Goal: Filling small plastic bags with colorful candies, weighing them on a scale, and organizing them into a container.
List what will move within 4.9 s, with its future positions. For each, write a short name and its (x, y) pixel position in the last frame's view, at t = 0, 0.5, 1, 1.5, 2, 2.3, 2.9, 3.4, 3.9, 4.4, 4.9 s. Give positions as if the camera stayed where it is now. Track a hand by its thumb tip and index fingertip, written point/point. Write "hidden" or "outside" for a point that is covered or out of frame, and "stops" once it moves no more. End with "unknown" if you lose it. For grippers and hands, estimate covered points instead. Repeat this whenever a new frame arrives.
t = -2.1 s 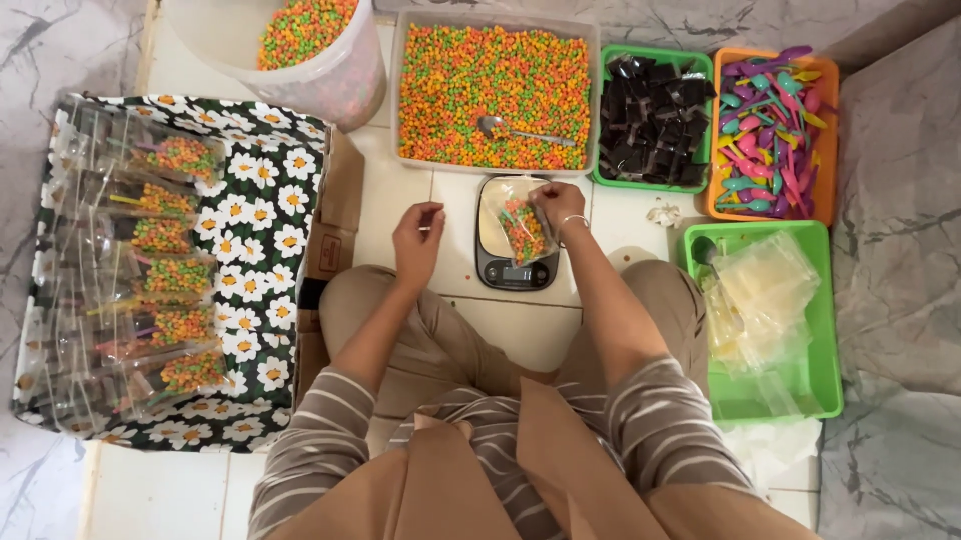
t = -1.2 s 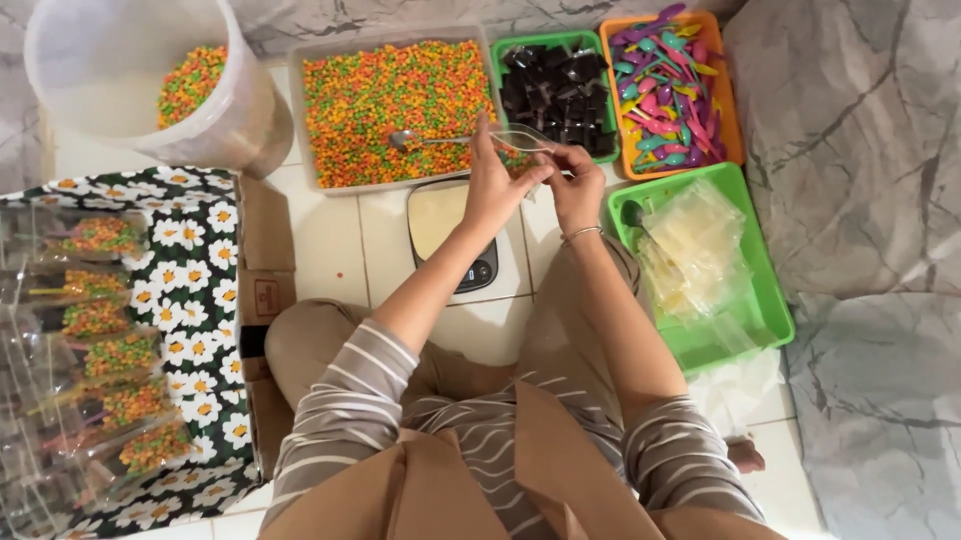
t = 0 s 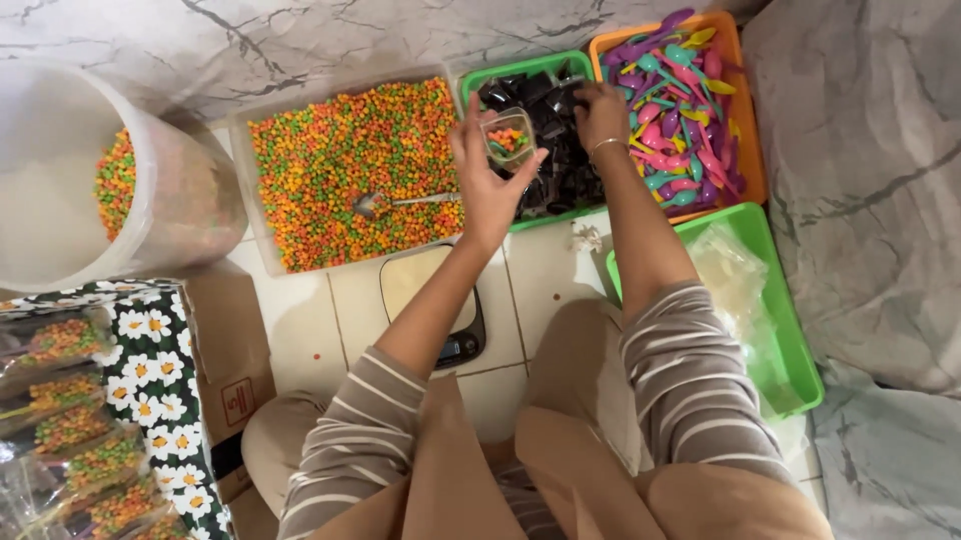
clear plastic bag with candies: (508, 139) (521, 132) (528, 131) (547, 169) (569, 237) (557, 265) (541, 278) (536, 288) (520, 353) (493, 393) (461, 387)
dark chocolate sachet: hidden hidden hidden (591, 123) (571, 243) (573, 255) (553, 278) (534, 305) (515, 341) (498, 374) (470, 383)
left hand: (543, 152)/(473, 97) (553, 147)/(488, 89) (562, 148)/(497, 87) (573, 187)/(514, 123) (601, 255)/(533, 191) (595, 284)/(528, 217) (576, 290)/(511, 232) (565, 289)/(501, 238) (548, 345)/(530, 310) (485, 368)/(476, 367) (456, 373)/(436, 358)
right hand: (582, 111)/(576, 96) (570, 105)/(559, 94) (562, 90)/(560, 90) (616, 119)/(616, 106) (596, 240)/(599, 228) (595, 247)/(599, 240) (571, 262)/(583, 268) (554, 302)/(545, 300) (541, 343)/(547, 346) (508, 348)/(508, 340) (478, 364)/(474, 356)

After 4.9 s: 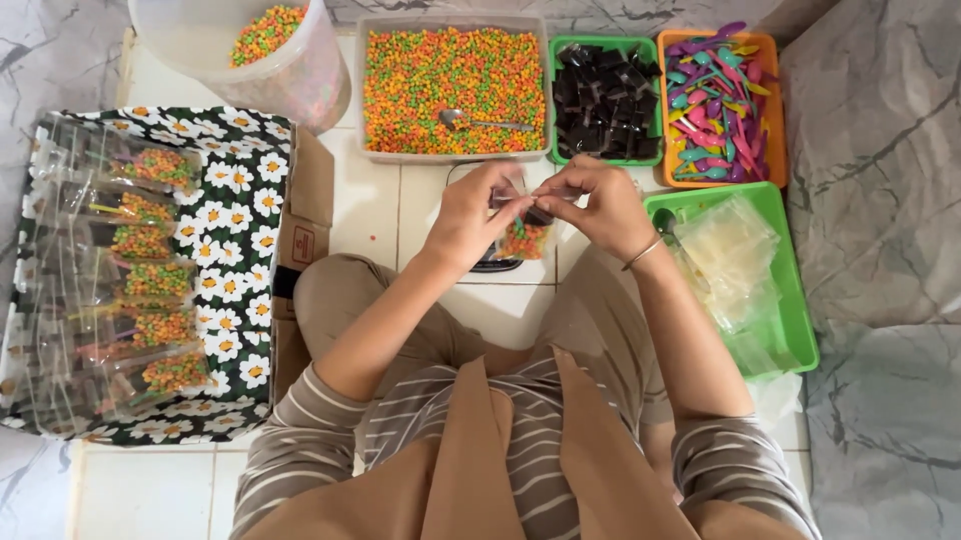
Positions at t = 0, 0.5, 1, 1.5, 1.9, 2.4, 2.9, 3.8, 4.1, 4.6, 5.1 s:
clear plastic bag with candies: (522, 228) (519, 218) (411, 221) (151, 251) (141, 241) (153, 232) (165, 235) stops
dark chocolate sachet: (535, 216) (525, 211) (430, 209) (141, 238) hidden hidden hidden hidden hidden hidden hidden
clear plastic zip bag: hidden hidden hidden hidden hidden hidden hidden hidden (723, 254) (769, 279) (754, 244)
left hand: (528, 199)/(517, 177) (520, 202)/(517, 199) (400, 210)/(402, 210) (113, 255)/(108, 249) (112, 256)/(93, 237) (203, 272)/(199, 235) (223, 204)/(221, 203) (359, 235)/(350, 213) (349, 231)/(343, 225) (391, 205)/(392, 189) (775, 297)/(766, 172)
right hand: (543, 207)/(543, 196) (531, 207)/(530, 197) (466, 199)/(463, 185) (378, 318)/(390, 336) (379, 309)/(386, 326) (387, 307)/(392, 320) (374, 305)/(382, 317) (728, 265)/(731, 270) (707, 248)/(737, 259) (756, 292)/(766, 292) (718, 277)/(735, 288)

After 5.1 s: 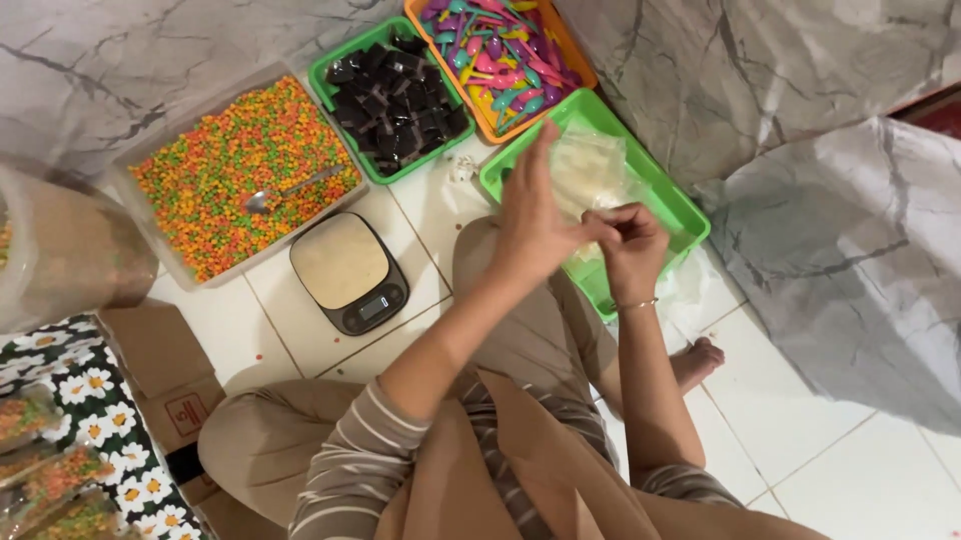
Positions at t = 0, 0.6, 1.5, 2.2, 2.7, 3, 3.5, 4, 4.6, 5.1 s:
clear plastic zip bag: (589, 183) (535, 219) (502, 247) (496, 165) (483, 148) (482, 146) (477, 153) (415, 226) (259, 301) (189, 299)
small pink plastic spoon: hidden hidden hidden hidden hidden (501, 86) (487, 122) (410, 233) (258, 321) (189, 304)
metal scooping spoon: (288, 189) (288, 189) (288, 189) (288, 189) (288, 189) (288, 189) (288, 189) (288, 189) (293, 208) (319, 206)
left hand: (626, 236)/(548, 122) (569, 244)/(485, 157) (520, 278)/(476, 186) (512, 182)/(480, 134) (504, 163)/(461, 109) (502, 163)/(461, 116) (508, 170)/(448, 115) (452, 250)/(393, 209) (290, 295)/(214, 287) (229, 290)/(139, 289)
right hand: (584, 220)/(604, 222) (558, 233)/(552, 223) (513, 236)/(521, 235) (526, 135)/(522, 121) (495, 119)/(497, 118) (502, 97)/(506, 78) (489, 124)/(484, 112) (417, 237)/(419, 230) (341, 213)/(333, 200) (357, 202)/(351, 183)

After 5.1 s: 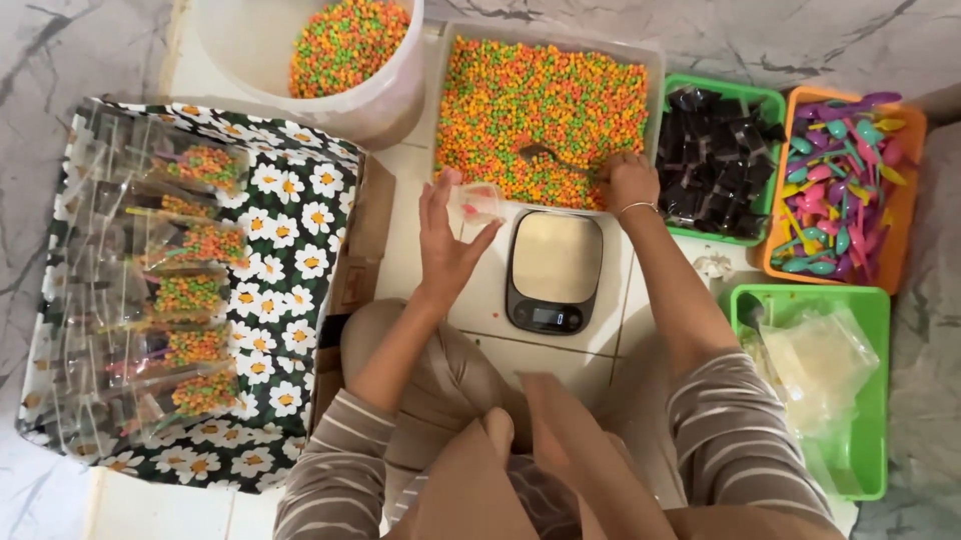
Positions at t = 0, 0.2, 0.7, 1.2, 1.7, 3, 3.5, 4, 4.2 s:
clear plastic zip bag: (475, 207) (461, 201) (453, 206) (454, 181) (452, 175) (518, 115) (520, 122) (549, 141) (566, 149)
small pink plastic spoon: (471, 212) (458, 201) (456, 205) (458, 190) (445, 187) hidden hidden hidden hidden
metal scooping spoon: (562, 160) (568, 158) (517, 149) (531, 141) (521, 184) (644, 158) (608, 205) (648, 142) (635, 132)
left hand: (505, 221)/(453, 171) (495, 213)/(437, 170) (491, 218)/(430, 179) (482, 198)/(430, 154) (479, 187)/(434, 148) (533, 139)/(503, 96) (535, 149)/(510, 101) (559, 167)/(538, 117) (577, 170)/(550, 120)
right hand: (601, 188)/(612, 168) (604, 170)/(607, 166) (542, 163)/(533, 155) (556, 157)/(545, 145) (552, 177)/(537, 176) (664, 190)/(661, 167) (644, 207)/(635, 198) (703, 156)/(691, 147) (689, 144)/(676, 136)

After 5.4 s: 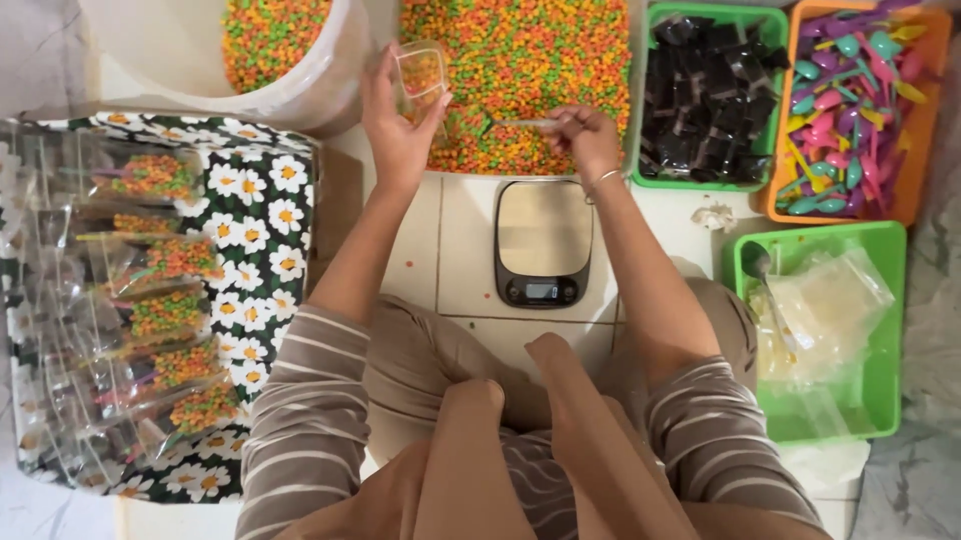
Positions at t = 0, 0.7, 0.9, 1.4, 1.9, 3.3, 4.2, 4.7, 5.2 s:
clear plastic zip bag: (422, 77) (530, 69) (508, 66) (427, 56) (451, 69) (500, 77) (547, 241) (542, 218) (539, 218)
small pink plastic spoon: hidden hidden hidden hidden hidden hidden (554, 233) (551, 210) (550, 214)
metal scooping spoon: (514, 123) (586, 51) (589, 34) (515, 126) (553, 100) (548, 129) (530, 116) stops
left hand: (449, 99)/(394, 47) (550, 98)/(501, 40) (526, 89)/(486, 44) (455, 78)/(402, 36) (477, 92)/(428, 47) (531, 94)/(478, 55) (563, 219)/(543, 191) (395, 271)/(392, 262) (395, 274)/(395, 267)
right hand: (565, 118)/(554, 113) (655, 64)/(640, 52) (653, 69)/(644, 52) (552, 126)/(539, 120) (614, 99)/(607, 92) (557, 134)/(568, 97) (569, 231)/(568, 217) (565, 220)/(566, 213) (616, 212)/(617, 215)

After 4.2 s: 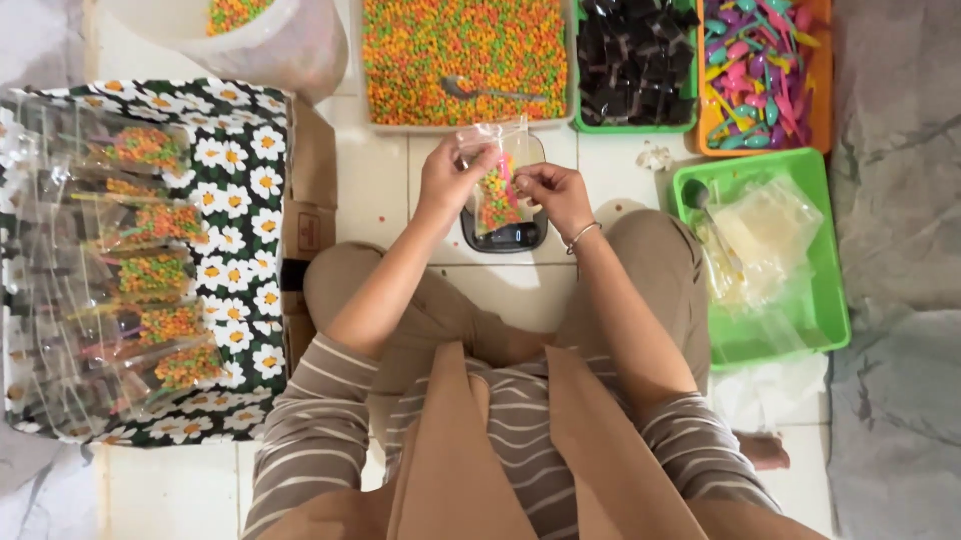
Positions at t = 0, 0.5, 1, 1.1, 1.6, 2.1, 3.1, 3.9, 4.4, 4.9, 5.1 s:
clear plastic zip bag: (497, 177) (505, 199) (501, 196) (501, 196) (501, 196) (501, 198) (537, 156) (568, 93) (567, 90) (563, 82) (560, 85)
small pink plastic spoon: (502, 168) (511, 191) (510, 191) (510, 191) (510, 191) (507, 192) hidden hidden hidden hidden hidden
left hand: (506, 154)/(489, 138) (373, 228)/(370, 219) (373, 230)/(372, 223) (371, 229)/(371, 222) (371, 226)/(370, 219) (369, 225)/(369, 220) (572, 172)/(522, 130) (591, 125)/(550, 90) (589, 122)/(550, 89) (581, 114)/(544, 78) (580, 117)/(540, 81)
right hand: (520, 182)/(518, 172) (526, 204)/(527, 198) (566, 182)/(567, 187) (598, 180)/(597, 190) (582, 186)/(580, 192) (525, 179)/(531, 179) (555, 194)/(562, 176) (608, 47)/(611, 41) (584, 29)/(595, 29) (586, 42)/(589, 35) (598, 38)/(599, 30)

